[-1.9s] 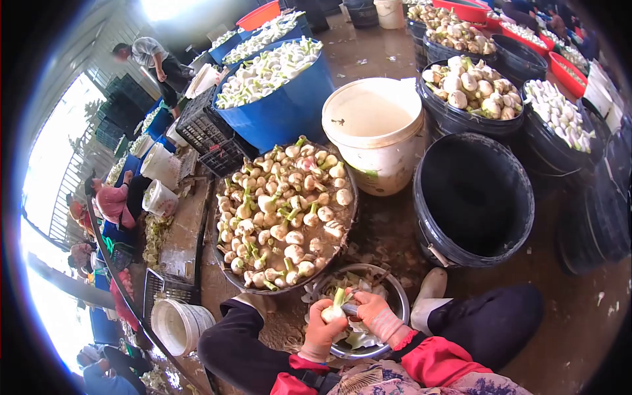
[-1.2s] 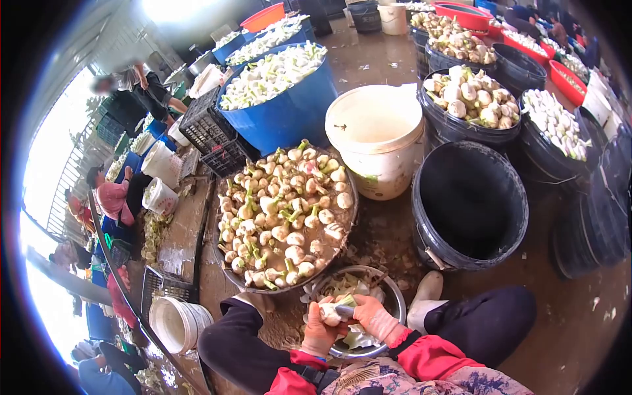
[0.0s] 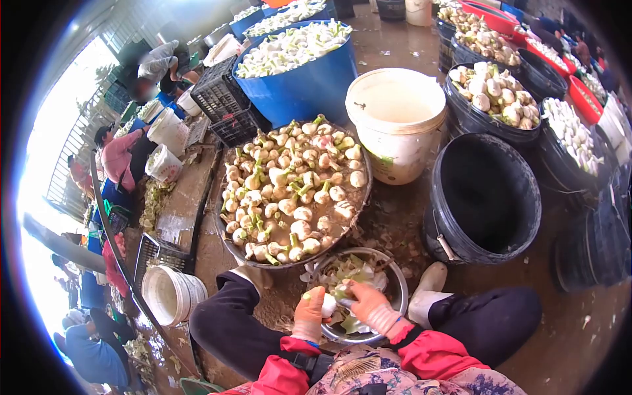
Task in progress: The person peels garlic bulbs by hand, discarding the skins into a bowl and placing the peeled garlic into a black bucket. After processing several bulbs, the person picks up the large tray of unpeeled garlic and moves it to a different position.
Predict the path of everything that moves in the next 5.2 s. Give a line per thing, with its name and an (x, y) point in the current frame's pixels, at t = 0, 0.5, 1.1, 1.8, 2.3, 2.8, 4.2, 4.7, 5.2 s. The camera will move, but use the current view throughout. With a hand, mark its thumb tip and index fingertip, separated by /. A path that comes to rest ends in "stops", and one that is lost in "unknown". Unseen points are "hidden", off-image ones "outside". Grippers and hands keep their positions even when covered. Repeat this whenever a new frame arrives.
small peeling knife: (347, 303) (348, 293) (359, 307) (346, 298) (356, 278) (369, 267) (355, 285) (359, 292) (363, 297)
garlic bulb with green stem: (327, 305) (328, 303) (306, 287) (388, 126) hidden hidden hidden hidden hidden
garlic bulb with green stem: (357, 179) (357, 179) (357, 179) (357, 179) (358, 177) (345, 266) (336, 286) (334, 280) (317, 307)
left hand: (321, 289)/(327, 291) (309, 287)/(326, 288) (280, 280)/(301, 278) (390, 103)/(389, 107) (364, 181)/(352, 181) (347, 271)/(340, 253) (319, 282)/(332, 273) (348, 288)/(320, 269) (300, 290)/(317, 289)
right hand: (350, 303)/(347, 285) (366, 293)/(354, 285) (367, 305)/(356, 301) (351, 303)/(343, 293) (355, 272)/(354, 274) (370, 268)/(367, 254) (354, 285)/(349, 269) (345, 296)/(341, 288) (363, 296)/(356, 286)

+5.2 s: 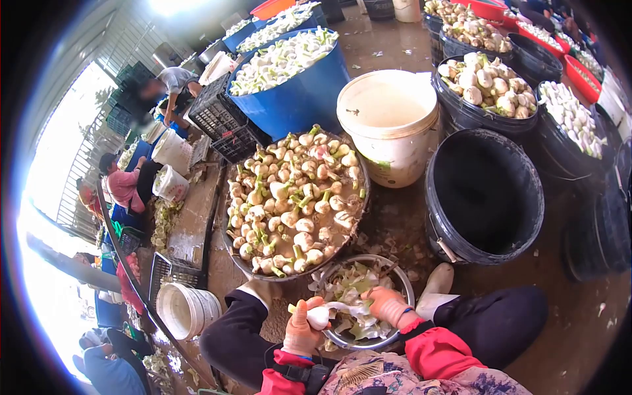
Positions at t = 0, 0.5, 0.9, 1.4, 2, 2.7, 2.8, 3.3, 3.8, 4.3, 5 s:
small peeling knife: (366, 304) (350, 313) (350, 323) (348, 306) (366, 278) (364, 292) (362, 291) (365, 286) (349, 300) (367, 294) (367, 288)
garlic bulb with green stem: (318, 317) (316, 310) (336, 277) hidden hidden hidden hidden hidden hidden hidden hidden
large garlic bulb with thick stem: (344, 219) (344, 219) (344, 219) (338, 203) (325, 253) (340, 294) (337, 293) (346, 286) (335, 290) (322, 314) (316, 298)
left hand: (300, 302)/(318, 300) (297, 298)/(313, 301) (317, 266)/(337, 268) (355, 218)/(342, 207) (331, 256)/(328, 244) (322, 292)/(332, 283) (312, 290)/(328, 284) (340, 292)/(324, 274) (328, 282)/(326, 277) (298, 302)/(321, 296) (296, 288)/(309, 287)
right hand: (366, 303)/(360, 293) (350, 313)/(339, 311) (356, 325)/(347, 319) (355, 308)/(342, 297) (364, 275)/(361, 264) (360, 289)/(353, 278) (358, 289)/(350, 279) (368, 287)/(363, 286) (347, 296)/(347, 290) (368, 297)/(365, 286) (362, 286)/(357, 269)

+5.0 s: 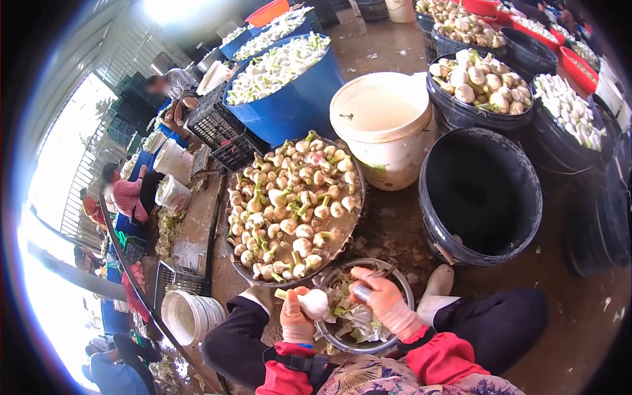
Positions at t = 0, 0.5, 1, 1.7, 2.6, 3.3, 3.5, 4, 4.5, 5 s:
small peeling knife: (361, 292) (354, 295) (358, 314) (353, 293) (362, 294) (358, 294) (357, 293) (356, 299) stops
large garlic bulb with thick stem: (313, 303) (321, 301) (310, 268) hidden hidden hidden hidden hidden hidden hidden
garlic bulb with green stem: (350, 202) (350, 202) (350, 202) hidden (350, 300) (341, 298) (341, 293) (341, 306) (338, 313) (337, 300)
left hand: (292, 293)/(305, 292) (294, 291)/(312, 285) (284, 265)/(308, 258) (348, 213)/(357, 203) (358, 303)/(349, 285) (357, 306)/(330, 279) (322, 279)/(349, 284) (329, 303)/(329, 287) (329, 313)/(339, 294) (311, 295)/(324, 293)
right hand: (357, 290)/(352, 274) (364, 298)/(352, 290) (366, 316)/(350, 312) (359, 294)/(348, 285) (361, 292)/(354, 274) (355, 294)/(351, 280) (357, 293)/(352, 281) (355, 301)/(347, 290) (359, 302)/(349, 288) (350, 295)/(346, 284)

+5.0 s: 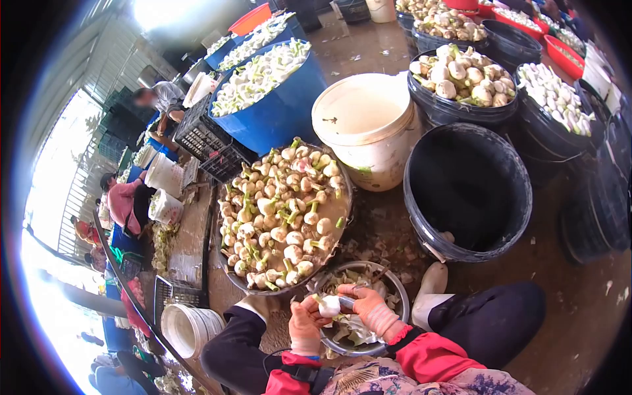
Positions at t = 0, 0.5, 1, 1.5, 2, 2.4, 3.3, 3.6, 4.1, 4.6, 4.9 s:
small peeling knife: (346, 302) (358, 294) hidden hidden hidden (346, 303) (339, 293) (344, 305) (336, 311) (344, 302) (341, 310)
garlic bulb with green stem: (329, 305) (306, 307) (360, 223) (387, 131) (471, 170) hidden hidden hidden hidden hidden hidden
garlic bulb with green stem: (325, 243) (325, 243) (325, 243) (325, 243) (325, 243) (325, 243) (324, 301) (336, 311) (322, 308) (327, 289) (323, 303)
left hand: (303, 302)/(316, 299) (294, 299)/(304, 300) (348, 221)/(356, 216) (371, 120)/(380, 123) (446, 158)/(432, 139) (319, 235)/(314, 230) (328, 307)/(316, 284) (344, 319)/(328, 297) (302, 302)/(317, 294) (326, 298)/(309, 284) (305, 300)/(312, 289)
right hand: (342, 300)/(337, 289) (351, 290)/(344, 280) (343, 328)/(333, 322) (340, 315)/(333, 308) (344, 305)/(337, 296) (349, 305)/(340, 296) (340, 290)/(335, 278) (342, 302)/(335, 289) (332, 308)/(326, 299) (333, 310)/(329, 302) (335, 308)/(333, 302)

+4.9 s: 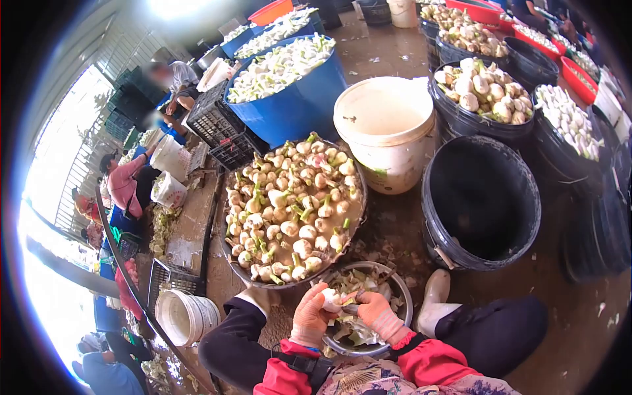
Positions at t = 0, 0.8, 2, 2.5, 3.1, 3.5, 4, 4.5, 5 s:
small peeling knife: (351, 309) (349, 305) hidden (353, 292) (353, 296) stops
garlic bulb with green stem: (331, 300) (333, 318) (449, 214) (465, 252) stops
left hand: (318, 296)/(324, 286) (323, 310)/(332, 305) (349, 221)/(357, 218) (318, 211)/(320, 214) (351, 305)/(335, 284) (350, 305)/(338, 284) (343, 306)/(327, 284) (329, 283)/(343, 281) (346, 305)/(342, 295)
right hand: (345, 307)/(343, 300) (359, 306)/(350, 289) (353, 309)/(347, 304) (362, 290)/(354, 280) (350, 293)/(347, 278) (359, 299)/(349, 282) (349, 296)/(343, 292) (351, 293)/(347, 283) (357, 297)/(347, 282)

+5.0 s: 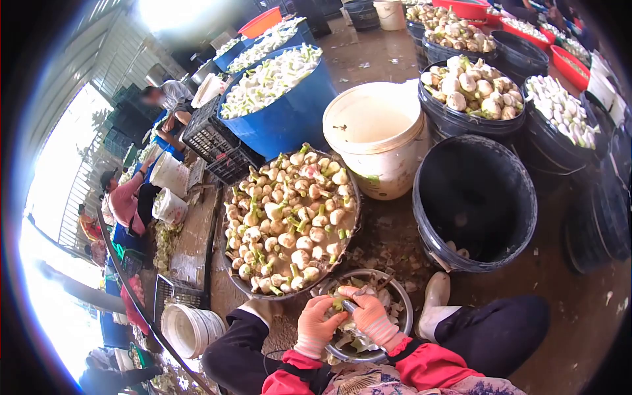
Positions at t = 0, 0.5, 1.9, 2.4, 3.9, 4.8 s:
small peeling knife: (350, 306) (368, 307) (341, 316) hidden (356, 303) (344, 311)
garlic bulb with green stem: (334, 308) (329, 313) (318, 318) (349, 273) hidden hidden
garlic bulb with green stem: hidden hidden hidden hidden (342, 307) (329, 297)
left hand: (341, 313)/(337, 304) (317, 316)/(314, 310) (323, 325)/(311, 311) (355, 280)/(353, 265) (347, 309)/(337, 292) (315, 299)/(322, 287)
right hand: (352, 305)/(341, 291) (372, 303)/(364, 297) (347, 315)/(337, 299) (354, 310)/(356, 304) (356, 301)/(348, 285) (337, 312)/(334, 307)

